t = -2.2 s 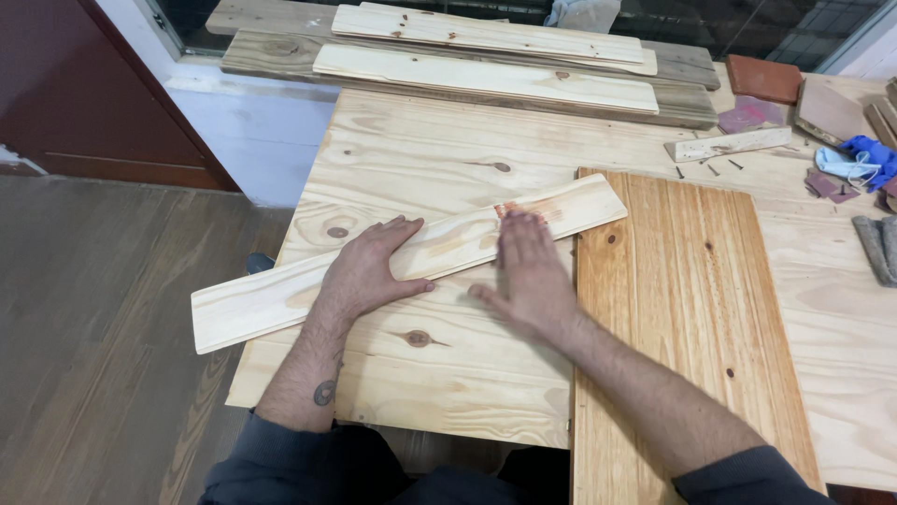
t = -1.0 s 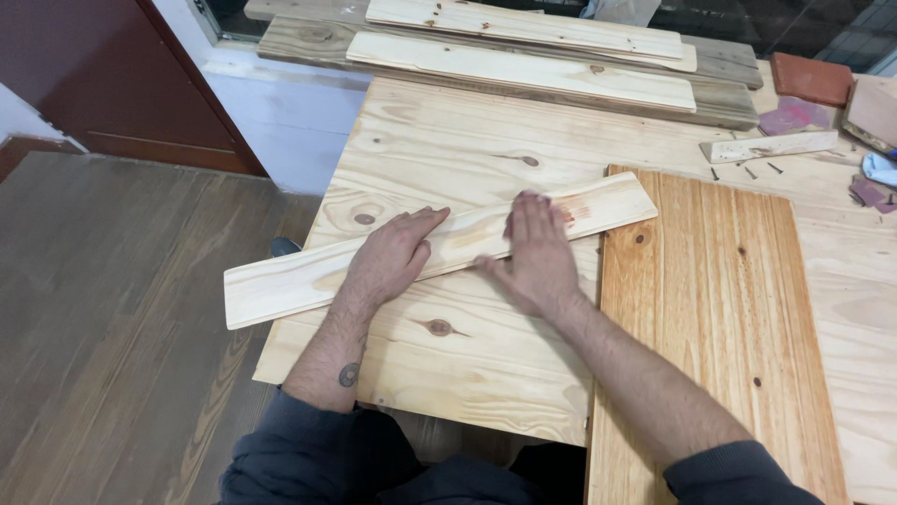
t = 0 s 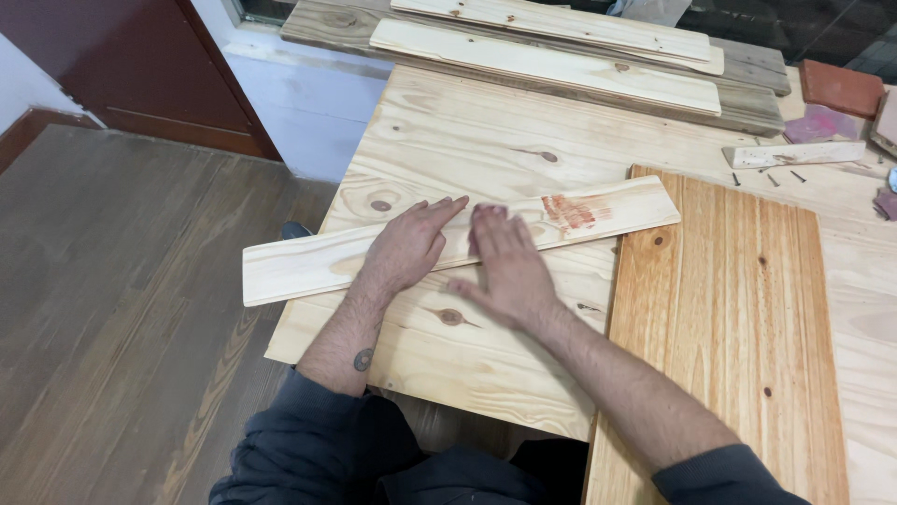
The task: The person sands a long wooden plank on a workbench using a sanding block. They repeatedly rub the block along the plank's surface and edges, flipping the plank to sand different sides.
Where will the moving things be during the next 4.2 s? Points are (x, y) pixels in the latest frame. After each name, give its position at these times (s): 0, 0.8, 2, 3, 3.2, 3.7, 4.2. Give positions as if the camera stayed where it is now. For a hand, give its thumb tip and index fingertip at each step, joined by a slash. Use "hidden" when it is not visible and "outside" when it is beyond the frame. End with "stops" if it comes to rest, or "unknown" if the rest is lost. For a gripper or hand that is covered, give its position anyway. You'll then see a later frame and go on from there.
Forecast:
small maroon sandpaper pad: (486, 229) (486, 253) (433, 234) (424, 265) (376, 256) (317, 287) (322, 266)
left hand: (436, 234)/(465, 203) (535, 310)/(501, 239) (503, 265)/(450, 220) (479, 300)/(424, 245) (443, 287)/(377, 240) (382, 304)/(317, 267) (404, 285)/(327, 250)
right hand: (444, 287)/(476, 218) (514, 219)/(545, 186) stops

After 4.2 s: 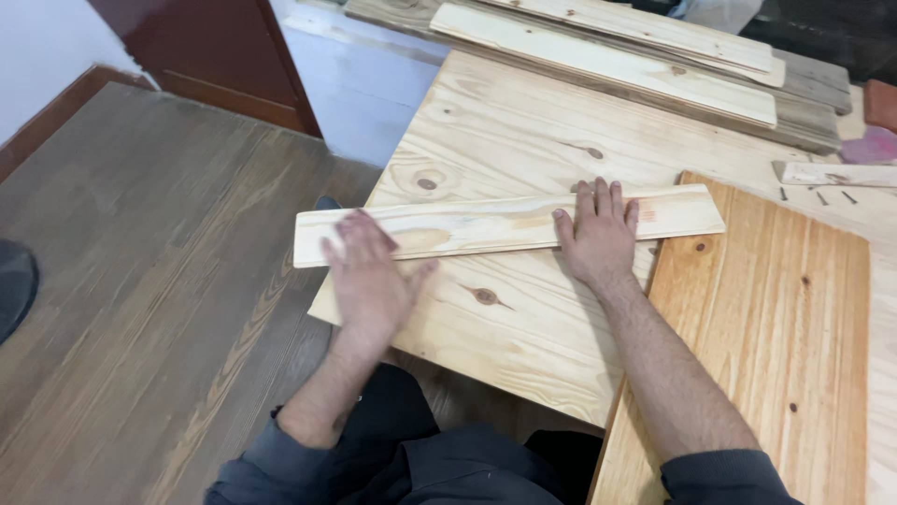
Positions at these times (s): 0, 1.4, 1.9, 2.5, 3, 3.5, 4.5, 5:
long pale plank with red stain: (510, 224) (551, 223) (554, 216) (534, 201) (521, 195) stops
small maroon sandpaper pad: (367, 234) (587, 231) (567, 238) (611, 214) (584, 222) (566, 229) (568, 234) (576, 234)
left hand: (443, 260)/(373, 220) (612, 293)/(598, 219) (561, 217)/(561, 180) (548, 202)/(539, 163) (539, 193)/(528, 156) (542, 196)/(527, 157) (537, 191)/(521, 155) (537, 190)/(519, 153)
right hand: (557, 211)/(582, 185) (639, 248)/(662, 216) (529, 283)/(566, 227) (549, 245)/(605, 204) (534, 256)/(590, 208) (513, 266)/(568, 217) (513, 275)/(568, 218) (519, 268)/(579, 214)

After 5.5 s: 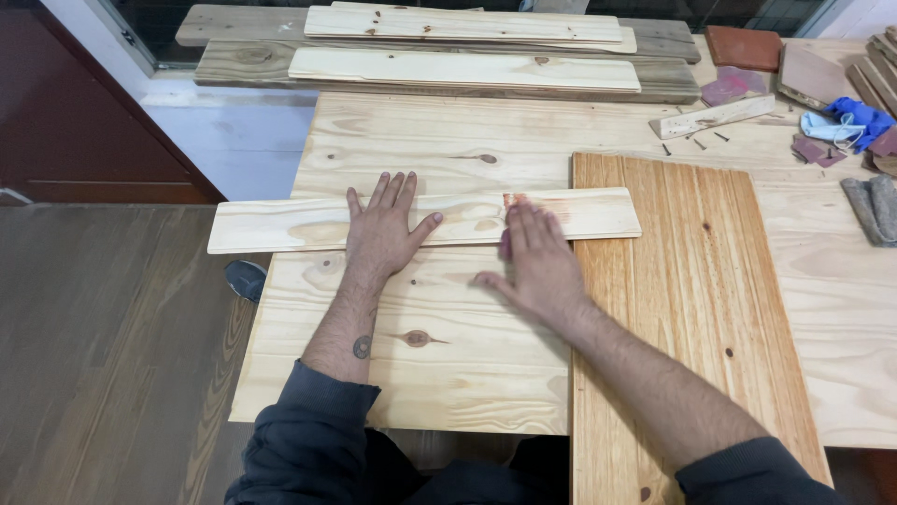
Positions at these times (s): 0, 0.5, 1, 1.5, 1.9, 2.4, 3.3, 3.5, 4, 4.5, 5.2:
small maroon sandpaper pad: (517, 233) (586, 219) (573, 236) (520, 234) (489, 234) (490, 220) (471, 222) (447, 213) (428, 211) (450, 229) (381, 209)
left hand: (441, 212)/(414, 178) (441, 215)/(415, 180) (442, 211)/(416, 177) (441, 213)/(415, 178) (442, 212)/(419, 180) (446, 211)/(424, 183) (507, 253)/(489, 205) (506, 256)/(465, 202) (501, 247)/(458, 199) (511, 263)/(456, 212) (458, 226)/(400, 194)
right hand: (473, 278)/(515, 212) (526, 257)/(577, 209) (522, 269)/(578, 219) (477, 271)/(519, 211) (444, 280)/(484, 217) (443, 264)/(480, 202) (504, 207)/(525, 177) stops

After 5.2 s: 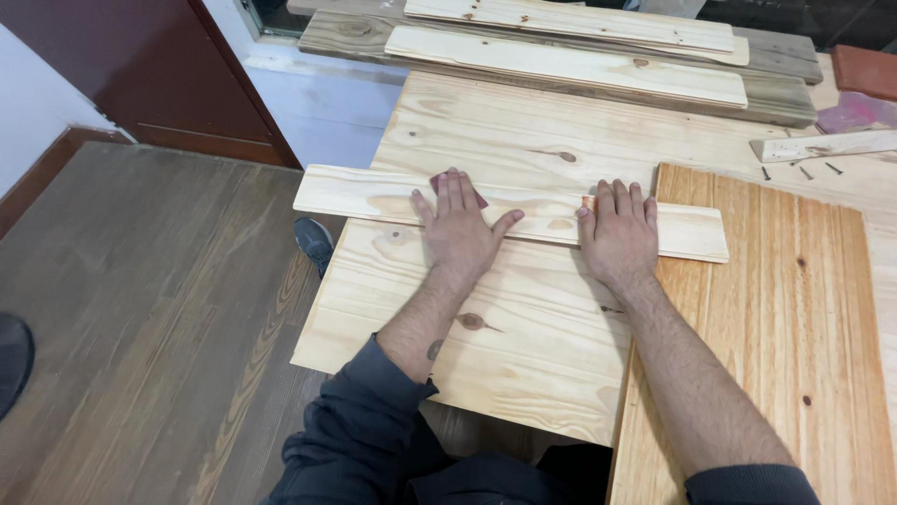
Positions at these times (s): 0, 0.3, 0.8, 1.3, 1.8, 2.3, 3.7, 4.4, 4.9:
long pale plank with red stain: (506, 212) (505, 209) (515, 207) (519, 204) (548, 202) (554, 209) stops
small maroon sandpaper pad: (457, 192) (546, 233) (540, 224) (515, 207) (490, 193) (451, 189) (444, 214) (455, 199) (535, 212)
left hand: (531, 220)/(477, 180) (593, 285)/(557, 219) (585, 271)/(549, 209) (560, 240)/(527, 194) (552, 228)/(509, 182) (522, 218)/(470, 178) (496, 239)/(446, 193) (507, 228)/(453, 185) (567, 260)/(545, 195)
right hand: (582, 209)/(601, 185) (582, 209)/(601, 184) (598, 203)/(616, 182) (567, 212)/(575, 181) (582, 207)/(588, 183) (582, 209)/(586, 182) (563, 206)/(587, 178) stops

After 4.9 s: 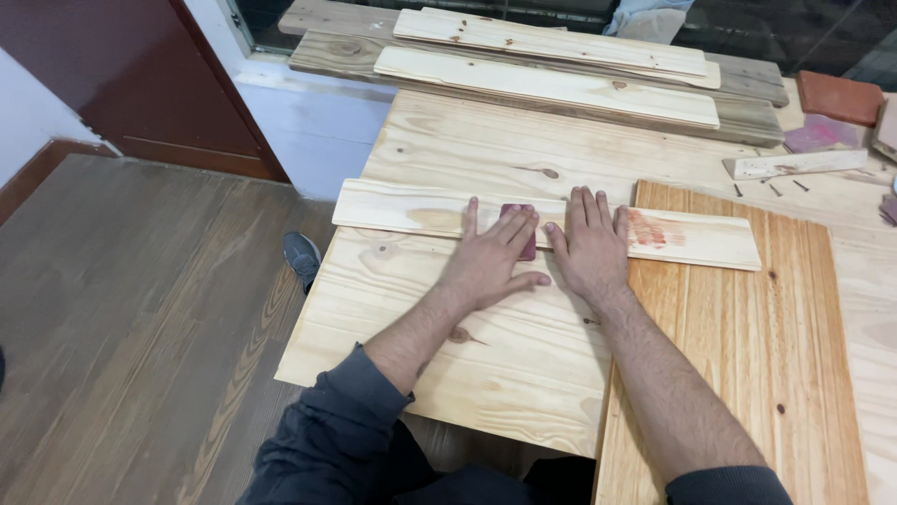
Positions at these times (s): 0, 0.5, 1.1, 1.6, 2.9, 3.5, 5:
long pale plank with red stain: (538, 223) (537, 223) (535, 222) (538, 221) (492, 217) stops
small maroon sandpaper pad: (519, 229) (551, 209) (512, 227) (511, 231) (522, 224) (577, 214) (553, 238)
right hand: (548, 225)/(572, 193) (488, 246)/(531, 201) (458, 277)/(501, 222) (454, 283)/(496, 225) (468, 267)/(509, 216) (508, 239)/(559, 202) (499, 274)/(547, 226)

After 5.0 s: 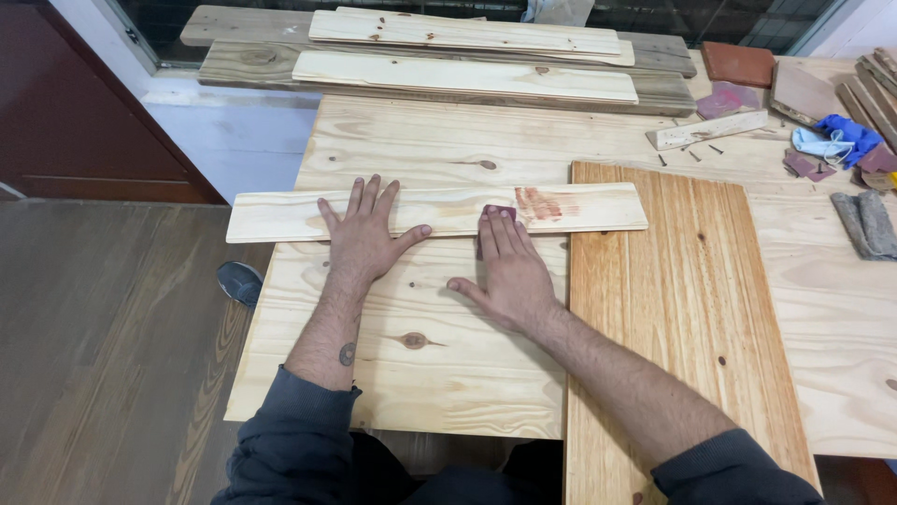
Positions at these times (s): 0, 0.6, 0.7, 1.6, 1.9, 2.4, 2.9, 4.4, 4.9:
small maroon sandpaper pad: (499, 227) (560, 202) (591, 197) (624, 201) (542, 210) (463, 216) (386, 198) (312, 223) (276, 212)
left hand: (433, 224)/(397, 186) (433, 225)/(397, 186) (432, 224)/(398, 186) (433, 223)/(397, 186) (431, 224)/(400, 187) (411, 210)/(401, 183) (453, 226)/(411, 191) (382, 237)/(316, 213) (359, 219)/(294, 203)
right hand: (450, 272)/(492, 216) (504, 237)/(542, 197) (526, 220)/(571, 187) (559, 217)/(617, 190) (491, 246)/(534, 200) (433, 252)/(455, 195) (499, 209)/(518, 182) (479, 214)/(512, 179) (479, 216)/(513, 182)

